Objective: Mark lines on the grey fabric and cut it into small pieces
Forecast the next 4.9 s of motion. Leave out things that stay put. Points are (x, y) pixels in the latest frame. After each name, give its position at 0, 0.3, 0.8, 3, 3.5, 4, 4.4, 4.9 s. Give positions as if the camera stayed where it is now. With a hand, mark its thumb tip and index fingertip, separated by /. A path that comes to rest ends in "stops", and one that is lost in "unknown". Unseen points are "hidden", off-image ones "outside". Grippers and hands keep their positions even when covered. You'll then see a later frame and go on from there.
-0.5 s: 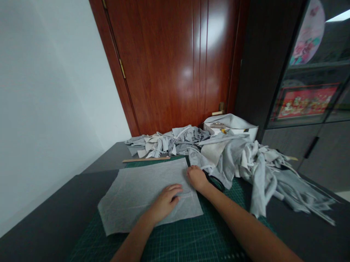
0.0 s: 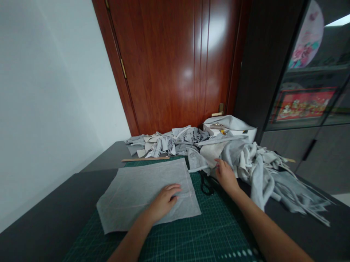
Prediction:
left hand: (176, 198)/(183, 191) (177, 198)/(183, 189) (178, 198)/(183, 190) (174, 198)/(184, 193) (174, 198)/(184, 193) (179, 198)/(183, 194) (180, 191)/(183, 185) (177, 190)/(182, 187)
right hand: (217, 168)/(214, 162) (211, 178)/(211, 177) (212, 182)/(211, 176) unknown

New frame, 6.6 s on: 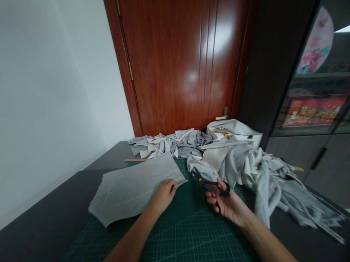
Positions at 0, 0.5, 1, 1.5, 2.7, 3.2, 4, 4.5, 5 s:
black scissors: (209, 186) (215, 185) (206, 198) (207, 214) (200, 206) stops
left hand: (175, 187)/(178, 188) (174, 185)/(176, 188) (173, 183)/(175, 184) (175, 194)/(184, 189) (178, 190)/(183, 192) stops
right hand: (216, 177)/(208, 185) (223, 175)/(214, 184) (214, 187)/(206, 206) (213, 203)/(210, 241) (201, 201)/(204, 214) (200, 201)/(203, 215) (200, 199)/(202, 214) (200, 201)/(203, 214) (200, 202)/(202, 212)

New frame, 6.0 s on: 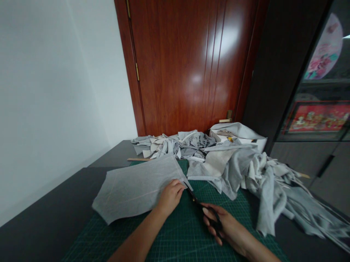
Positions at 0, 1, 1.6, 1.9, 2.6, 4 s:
left hand: (182, 189)/(187, 191) (186, 194)/(190, 197) stops
right hand: (204, 207)/(201, 208) (202, 199)/(203, 216) (202, 198)/(201, 214) (202, 198)/(201, 214) (201, 200)/(202, 213) (200, 202)/(199, 209)

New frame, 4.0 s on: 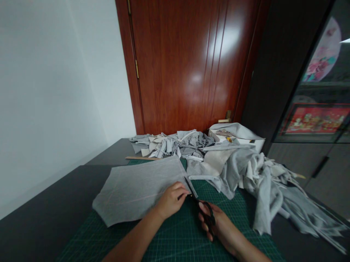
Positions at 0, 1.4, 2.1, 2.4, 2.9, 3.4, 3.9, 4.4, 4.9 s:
left hand: (186, 193)/(191, 196) (188, 196)/(193, 198) (192, 201)/(197, 204) (193, 200)/(198, 203) (192, 201)/(197, 204) (192, 201)/(198, 204) (192, 201)/(197, 205) (192, 200)/(197, 204) (191, 198)/(196, 200)
right hand: (199, 201)/(198, 209) (201, 199)/(201, 212) (200, 194)/(200, 210) (199, 194)/(200, 209) (200, 196)/(201, 210) (199, 198)/(200, 207) (199, 199)/(196, 204) (200, 200)/(198, 204) (201, 195)/(200, 207)

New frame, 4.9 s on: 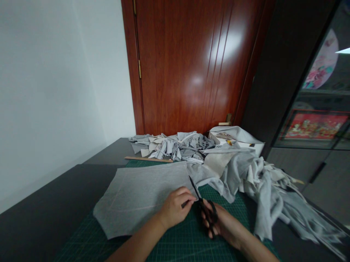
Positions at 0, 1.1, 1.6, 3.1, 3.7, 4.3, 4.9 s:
black scissors: (202, 205) (199, 197) stops
left hand: (192, 200)/(197, 203) (194, 203)/(199, 205) (194, 203)/(200, 206) (196, 205)/(201, 208) (198, 209)/(203, 212) (198, 209)/(203, 213) (183, 191)/(182, 181)
right hand: (203, 198)/(202, 211) (197, 189)/(197, 202) (198, 189)/(198, 201) (200, 189)/(201, 201) (199, 186)/(200, 195) stops

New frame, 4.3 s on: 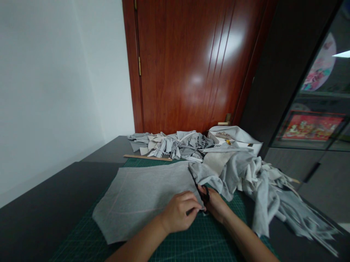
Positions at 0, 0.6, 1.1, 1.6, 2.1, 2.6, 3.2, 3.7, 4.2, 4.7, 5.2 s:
flat grey fabric piece with marked lines: (148, 198) (148, 199) (150, 199) (150, 199) (150, 199) (149, 200) (149, 200) (150, 197) (143, 183) (134, 183) (138, 182)
black scissors: (201, 192) (200, 193) (200, 191) (197, 187) (197, 186) (197, 187) (199, 186) (205, 187) (208, 200) (206, 215) (207, 211)
left hand: (197, 208)/(203, 211) (182, 189)/(181, 180) (182, 194)/(179, 184) (182, 195)/(179, 184) (183, 195)/(179, 184) (182, 195)/(179, 184) (185, 196)/(182, 189) (181, 202)/(189, 194) (155, 196)/(157, 201) (173, 193)/(176, 188) (173, 188)/(181, 181)
right hand: (197, 186)/(200, 195) (198, 186)/(200, 195) (200, 186)/(201, 196) (196, 180)/(196, 188) (195, 180)/(197, 188) (195, 181)/(197, 189) (199, 181)/(201, 186) (204, 180)/(205, 188) (211, 192)/(211, 206) (208, 207)/(210, 224) (211, 206)/(211, 226)

